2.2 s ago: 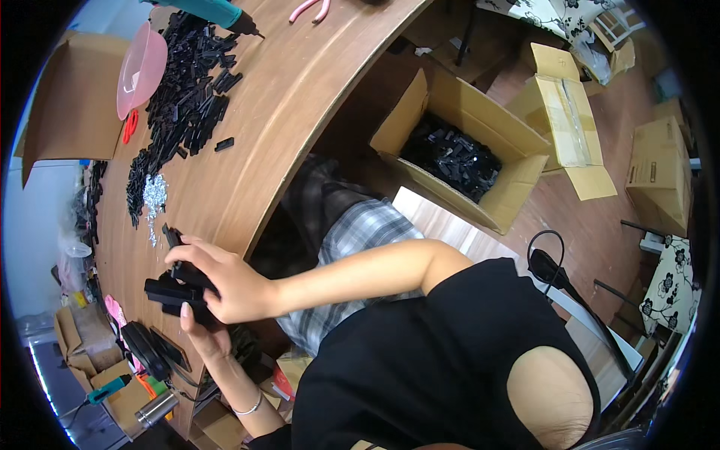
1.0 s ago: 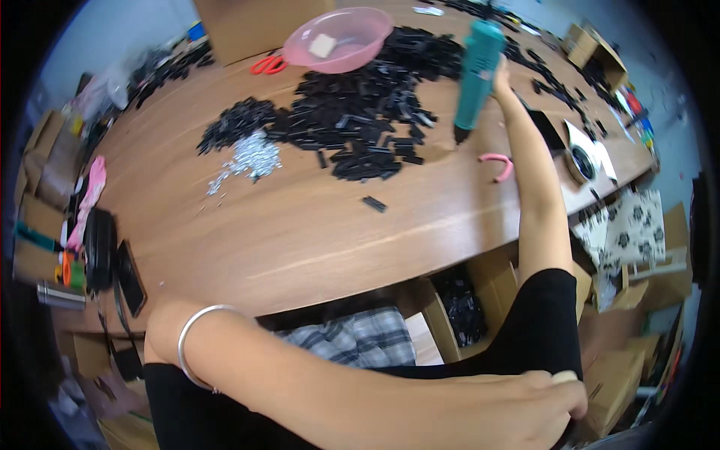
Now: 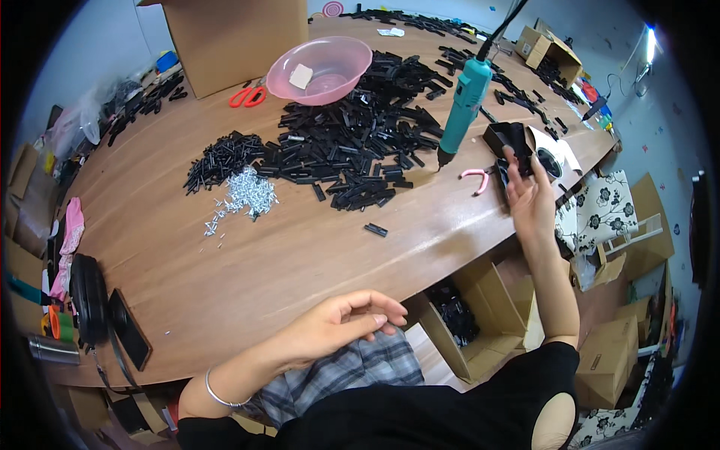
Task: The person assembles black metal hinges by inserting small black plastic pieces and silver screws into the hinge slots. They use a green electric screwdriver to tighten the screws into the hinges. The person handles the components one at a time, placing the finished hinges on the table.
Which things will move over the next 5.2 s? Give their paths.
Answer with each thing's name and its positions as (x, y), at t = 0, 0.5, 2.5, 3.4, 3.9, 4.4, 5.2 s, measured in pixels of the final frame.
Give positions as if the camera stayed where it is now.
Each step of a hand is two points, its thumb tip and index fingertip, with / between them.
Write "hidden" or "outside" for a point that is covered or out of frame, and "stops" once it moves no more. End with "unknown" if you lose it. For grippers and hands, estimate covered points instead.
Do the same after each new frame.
black L-shaped hinge: (513, 146) (242, 214) hidden (263, 224) (281, 237) (286, 237) (270, 242)
left hand: (386, 322)/(405, 309) (229, 215)/(252, 197) unknown
right hand: (536, 159)/(522, 152) (295, 221)/(283, 219) (321, 354)/(305, 345) (409, 118)/(402, 115) (404, 124)/(406, 120) (408, 141)/(409, 132) (317, 160)/(310, 146)

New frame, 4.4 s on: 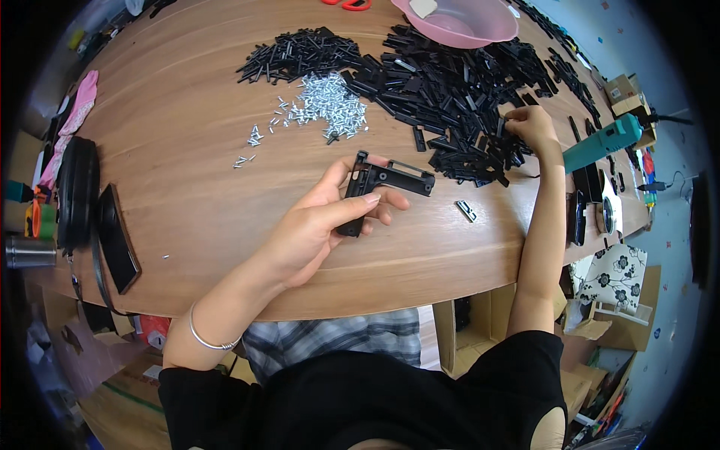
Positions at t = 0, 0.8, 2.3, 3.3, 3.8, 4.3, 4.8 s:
black L-shaped hinge: (371, 181) (343, 177) (325, 207) (267, 229) stops
black L-shaped hinge: hidden hidden hidden (424, 142) (411, 208) (380, 178) (388, 173)
left hand: (373, 195)/(379, 159) (364, 181)/(371, 159) (387, 219)/(353, 171) (440, 192)/(418, 125) (428, 203)/(416, 169) (405, 178)/(407, 168) (450, 214)/(404, 153)
right hand: (507, 126)/(509, 117) (448, 109)/(440, 87) (383, 203)/(377, 181) (468, 128)/(458, 91) (510, 127)/(503, 116) (504, 106)/(499, 93) (444, 176)/(442, 169)

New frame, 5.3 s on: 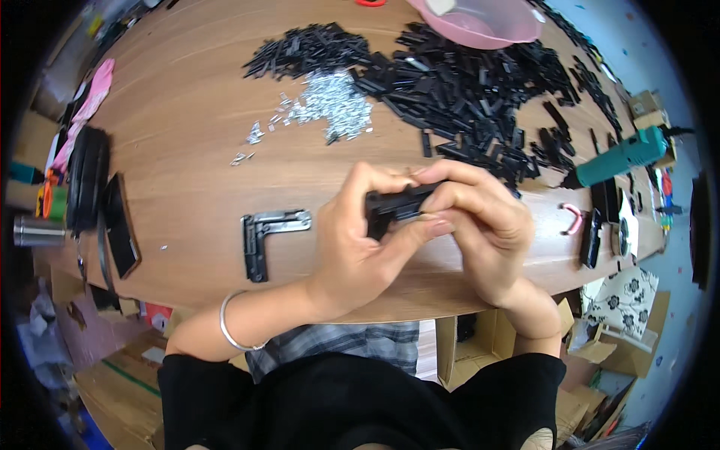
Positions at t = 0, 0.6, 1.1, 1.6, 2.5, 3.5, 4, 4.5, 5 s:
black L-shaped hinge: (391, 206) (389, 208) (385, 211) (361, 204) (304, 207) stops
black L-shaped hinge: hidden hidden hidden hidden (534, 83) (405, 193) (392, 185) (400, 216) (385, 214)
small black plastic insert: hidden hidden hidden hidden hidden (496, 132) (414, 199) (418, 223) (410, 216)
left hand: (438, 225)/(400, 186) (435, 235)/(400, 194) (440, 229)/(400, 201) (433, 220)/(402, 135) (404, 184)/(384, 120) (431, 205)/(419, 179) (454, 234)/(412, 172) (440, 240)/(408, 200) (437, 229)/(399, 196)
right hand: (431, 208)/(427, 197) (428, 216)/(423, 209) (424, 218)/(416, 208) (422, 211)/(414, 183) (542, 103)/(542, 78) (511, 133)/(504, 124) (438, 198)/(439, 185) (439, 220)/(436, 205) (434, 217)/(425, 192)

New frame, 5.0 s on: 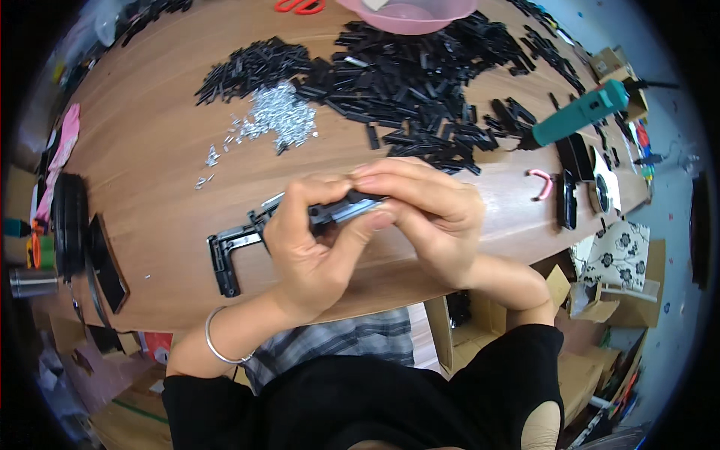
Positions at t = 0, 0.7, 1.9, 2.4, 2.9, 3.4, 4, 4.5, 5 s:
black L-shaped hinge: (333, 210) (238, 181) (230, 202) stops
black L-shaped hinge: hidden hidden (351, 184) (347, 182) (324, 166) (329, 173) (342, 181) (302, 171) (261, 188)
small black plastic insert: hidden hidden hidden (471, 78) (391, 96) (338, 188) (353, 181) hidden hidden
left hand: (385, 216)/(342, 191) (238, 176)/(226, 163) (351, 175)/(353, 162) (343, 172)/(352, 164) (354, 178)/(328, 142) (372, 197)/(340, 162) (372, 196)/(329, 155) (331, 171)/(302, 147) (276, 162)/(264, 133)
right hand: (382, 205)/(364, 183) (495, 116)/(498, 110) (455, 86)/(462, 85) (472, 76)/(472, 69) (407, 103)/(402, 85) (359, 179)/(350, 177) (371, 185)/(350, 159) (366, 146)/(354, 123) (506, 98)/(514, 91)

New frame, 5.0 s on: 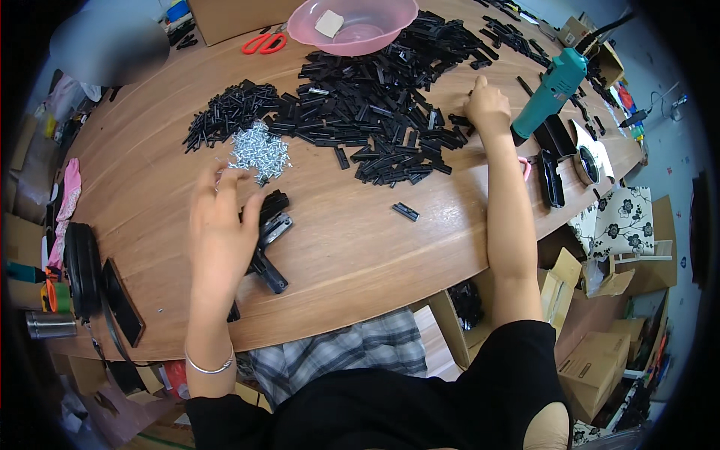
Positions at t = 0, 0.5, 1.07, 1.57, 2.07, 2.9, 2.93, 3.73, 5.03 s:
black L-shaped hinge: hidden (314, 201) (292, 204) (272, 214) (276, 225) (239, 212) (209, 229) (174, 276) (174, 276)
small black plastic insert: hidden hidden (358, 109) (312, 213) (316, 212) hidden hidden hidden hidden
left hand: (257, 196)/(242, 173) (333, 200)/(314, 175) (322, 199)/(315, 176) (352, 234)/(302, 188) (341, 221)/(301, 201) (249, 203)/(235, 190) (222, 208)/(212, 196) (337, 231)/(312, 170) (344, 207)/(336, 177)
right hand: (469, 93)/(476, 84) (419, 100)/(435, 98) (372, 112)/(368, 99) (327, 206)/(318, 193) (333, 206)/(323, 200) (366, 134)/(354, 117) (391, 108)/(381, 92) (423, 74)/(421, 77) (408, 85)/(405, 74)

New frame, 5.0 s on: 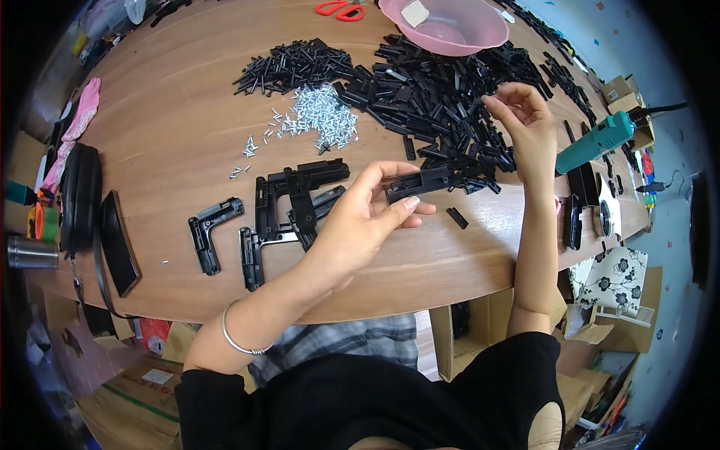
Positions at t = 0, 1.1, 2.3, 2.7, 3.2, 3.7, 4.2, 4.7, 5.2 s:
black L-shaped hinge: (416, 184) hidden (392, 178) (382, 199) (375, 208) (284, 149) (255, 156) stops
black L-shaped hinge: hidden hidden hidden hidden hidden hidden hidden (406, 204) (376, 191)
small black plastic insert: hidden hidden (421, 184) (400, 209) (392, 206) hidden hidden hidden hidden
left hand: (420, 198)/(412, 165) (402, 184)/(401, 157) (444, 223)/(409, 160) (438, 217)/(398, 183) (422, 207)/(377, 188) (278, 145)/(263, 142) (288, 142)/(278, 124) (397, 232)/(400, 166) (375, 196)/(375, 169)
right hand: (493, 101)/(493, 90) (528, 83)/(529, 84) (440, 177)/(439, 167) (421, 202)/(421, 193) (416, 198)/(400, 182) (516, 80)/(516, 80) (536, 97)/(536, 97) (453, 153)/(434, 149) (515, 138)/(507, 123)

